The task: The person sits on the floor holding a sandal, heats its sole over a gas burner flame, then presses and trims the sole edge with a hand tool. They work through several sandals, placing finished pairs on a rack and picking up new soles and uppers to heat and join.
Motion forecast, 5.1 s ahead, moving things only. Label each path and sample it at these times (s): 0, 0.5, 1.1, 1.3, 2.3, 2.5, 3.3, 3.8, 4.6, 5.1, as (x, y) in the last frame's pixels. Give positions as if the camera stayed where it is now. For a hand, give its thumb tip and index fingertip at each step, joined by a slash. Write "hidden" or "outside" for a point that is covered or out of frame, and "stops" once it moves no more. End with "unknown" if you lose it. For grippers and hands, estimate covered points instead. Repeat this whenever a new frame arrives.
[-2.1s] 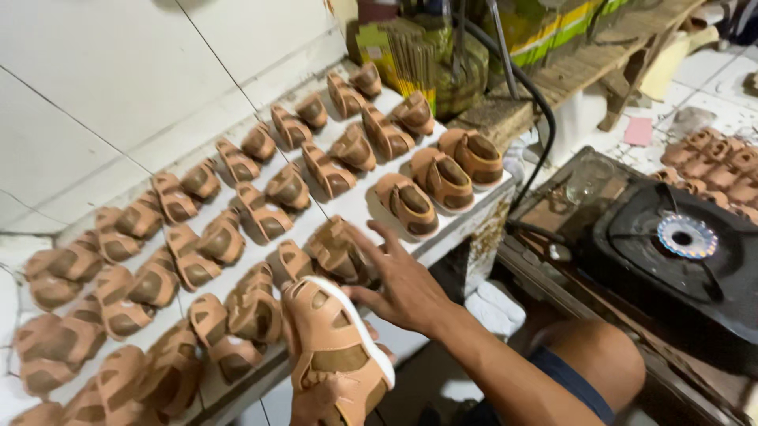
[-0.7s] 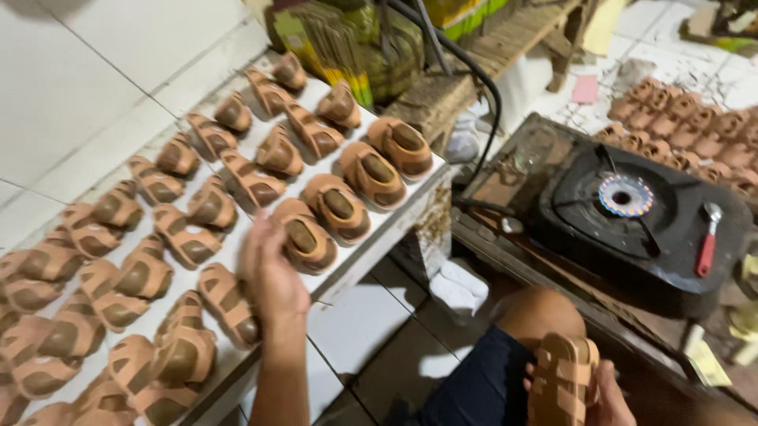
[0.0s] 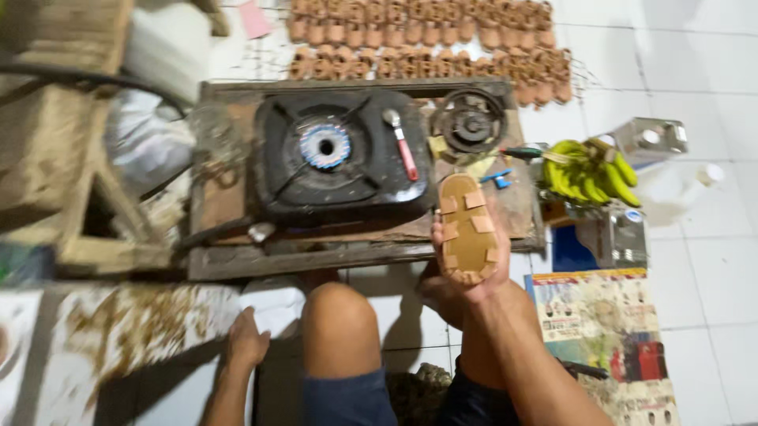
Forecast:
tan sandal upper on a shoe last: (467, 230) (464, 223) (457, 220) (457, 221) (530, 218) (514, 219) (295, 101) (300, 91) (384, 184) (453, 290)
white rubber sole: (275, 310) (275, 310) (264, 331) (263, 207) (281, 148) (305, 125) (213, 144) (235, 158) (307, 122) (310, 257)
left hand: (281, 314)/(254, 279) (284, 335)/(264, 322) (259, 319)/(267, 302) (271, 204)/(264, 170) (276, 137)/(294, 111) (331, 133)/(296, 88) (214, 136)/(92, 126) (222, 152)/(223, 134) (318, 140)/(279, 97) (276, 226)/(301, 207)
right hand: (496, 194)/(456, 188) (497, 198)/(450, 197) (492, 193)/(450, 187) (495, 189)/(449, 182) (577, 198)/(534, 182) (550, 197)/(513, 184) (257, 91)/(280, 61) (271, 86)/(293, 75) (354, 164)/(382, 160) (484, 263)/(437, 251)

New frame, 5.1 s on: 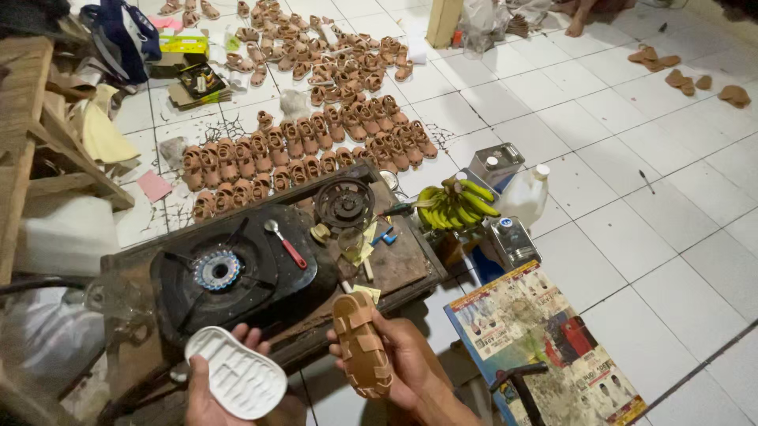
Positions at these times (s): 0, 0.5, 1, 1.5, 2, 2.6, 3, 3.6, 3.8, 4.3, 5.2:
tan sandal upper on a shoe last: (361, 346) (395, 378) (363, 406) (360, 413) outside outside outside outside outside outside outside
white rubber sole: (237, 372) (321, 399) (324, 386) (323, 388) outside outside outside outside outside outside outside
left hand: (191, 356)/(216, 329) (267, 390)/(292, 344) (305, 412)/(316, 360) (305, 415)/(318, 367) outside/(317, 419) outside outside outside outside outside outside
right hand: (378, 311)/(343, 317) (392, 385)/(396, 341) outside/(374, 368) outside/(369, 376) outside outside outside outside outside outside outside

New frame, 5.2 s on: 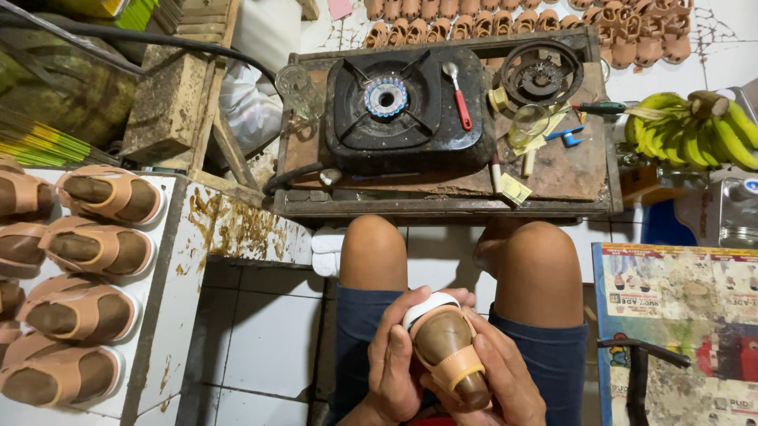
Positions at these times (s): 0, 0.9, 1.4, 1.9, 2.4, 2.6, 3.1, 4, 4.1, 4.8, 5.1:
tan sandal upper on a shoe last: (451, 354) (458, 352) (463, 351) (474, 379) (534, 398) outside outside outside outside (430, 375) (432, 362)
white rubber sole: (428, 306) (433, 308) (433, 314) (448, 336) (508, 355) (500, 418) (478, 379) (473, 396) (469, 405) (461, 344) (464, 332)
left hand: (394, 331)/(427, 292) (400, 331)/(432, 296) (403, 342)/(435, 303) (403, 303)/(429, 272) (461, 424)/(496, 347) outside/(515, 397) (446, 390)/(478, 385) (443, 421)/(468, 411) outside/(470, 409) (418, 337)/(427, 322) (428, 326)/(430, 305)
right hand: (429, 377)/(481, 337) (492, 351)/(473, 313) (506, 344)/(469, 316) (470, 395)/(491, 351) (580, 404)/(587, 339) outside/(547, 404) outside/(506, 391) outside/(513, 375) outside/(497, 371) (499, 422)/(504, 357) (489, 397)/(496, 331)

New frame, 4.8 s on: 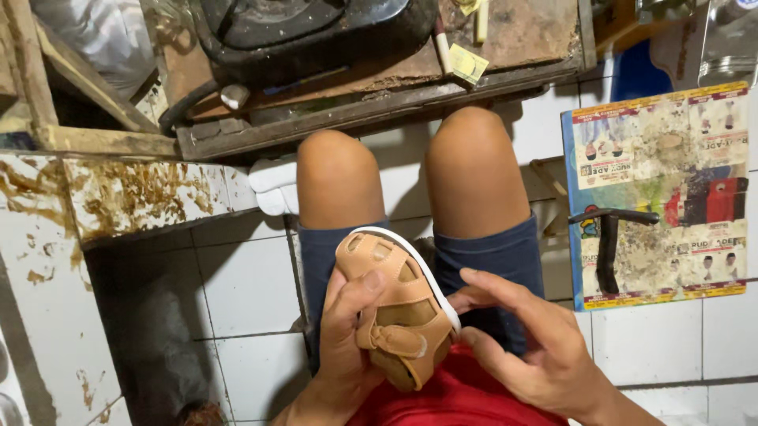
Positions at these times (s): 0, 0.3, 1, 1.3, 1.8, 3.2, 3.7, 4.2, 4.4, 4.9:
tan sandal upper on a shoe last: (394, 310) (394, 297) (410, 144) (414, 156) (418, 147) (420, 298) (422, 299) (422, 296) (419, 292) (453, 328)
white rubber sole: (424, 270) (424, 257) (413, 195) (420, 184) (414, 167) (438, 256) (441, 258) (442, 257) (442, 255) (449, 279)
left hand: (373, 276)/(384, 253) (381, 262)/(383, 234) (437, 209)/(404, 130) (434, 195)/(425, 129) (442, 170)/(431, 133) (407, 292)/(420, 235) (421, 299)/(424, 238) (424, 304)/(422, 236) (435, 307)/(421, 238) (509, 364)/(421, 310)
right hand: (474, 335)/(472, 273) (460, 316)/(460, 249) (426, 261)/(452, 210) (448, 194)/(457, 151) (458, 182)/(464, 152) (458, 292)/(445, 242) (461, 291)/(455, 243) (469, 290)/(454, 247) (474, 294)/(461, 255) (574, 226)/(613, 182)

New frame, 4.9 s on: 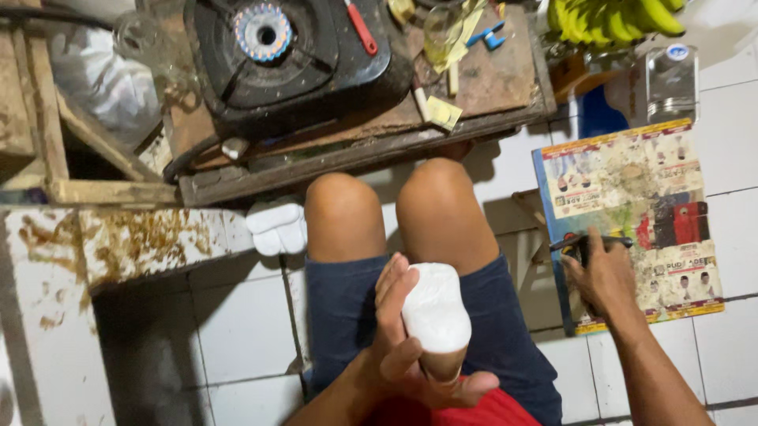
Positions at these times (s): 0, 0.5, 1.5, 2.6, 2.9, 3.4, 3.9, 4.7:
tan sandal upper on a shoe last: (441, 353) (419, 298) (413, 294) (432, 291) (470, 375) (441, 299) (435, 319) (425, 306)
white rubber sole: (435, 306) (439, 283) (439, 285) (442, 257) (494, 358) (449, 275) (464, 291) (458, 283)
dark cobbler's hammer: (587, 246) (556, 254) (537, 303) (579, 320) (564, 301) (545, 244) (531, 228) (554, 287)
left hand: (496, 387)/(408, 336) (398, 279)/(411, 239) (389, 269)/(417, 237) (349, 267)/(388, 247) (468, 389)/(481, 338) (463, 324)/(445, 285) (459, 325)/(450, 302) (425, 274)/(439, 270)
right hand: (555, 253)/(585, 211) (531, 244)/(498, 235) (488, 319)/(465, 303) (548, 316)/(519, 282) (539, 305)/(492, 297) (507, 282)/(477, 276) (505, 271)/(470, 267) (505, 307)/(483, 290)

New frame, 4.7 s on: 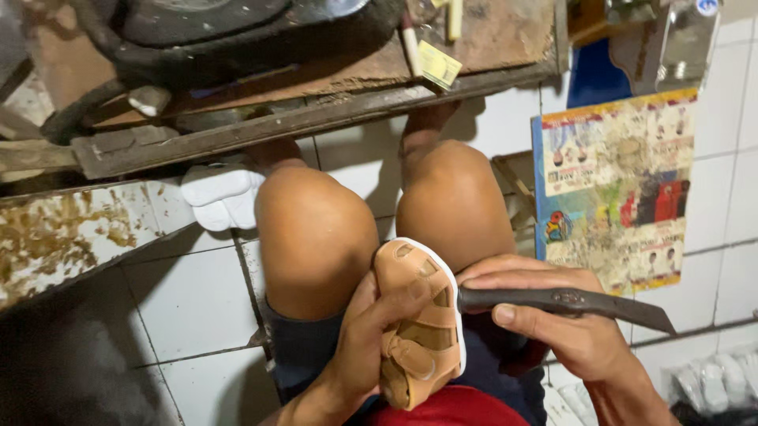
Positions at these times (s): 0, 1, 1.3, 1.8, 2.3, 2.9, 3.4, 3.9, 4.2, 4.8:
tan sandal upper on a shoe last: (415, 323) (416, 311) (406, 306) (408, 304) (410, 308) (414, 314) (423, 316) (418, 323) (419, 310) (429, 309)
white rubber sole: (454, 296) (451, 282) (444, 262) (442, 258) (446, 267) (447, 270) (448, 267) (455, 276) (438, 263) (442, 270)
dark cobbler's hammer: (561, 303) (560, 353) (556, 357) (560, 320) (555, 312) (565, 287) (582, 262) (574, 269) (579, 328) (585, 267)
left hand: (417, 287)/(430, 274) (402, 265)/(436, 269) (409, 270)/(422, 258) (413, 273)/(425, 261) (407, 271)/(419, 258) (424, 290)/(424, 264) (449, 307)/(440, 286) (431, 295)/(431, 270) (443, 304)/(429, 284) (457, 320)/(440, 286)
right hand: (504, 320)/(477, 296) (505, 350)/(482, 322) (489, 341)/(471, 311) (488, 323)/(469, 296) (495, 312)/(477, 285) (503, 304)/(475, 278) (513, 300)/(480, 277) (513, 298)/(479, 272) (496, 315)/(478, 281) (519, 297)/(486, 273)

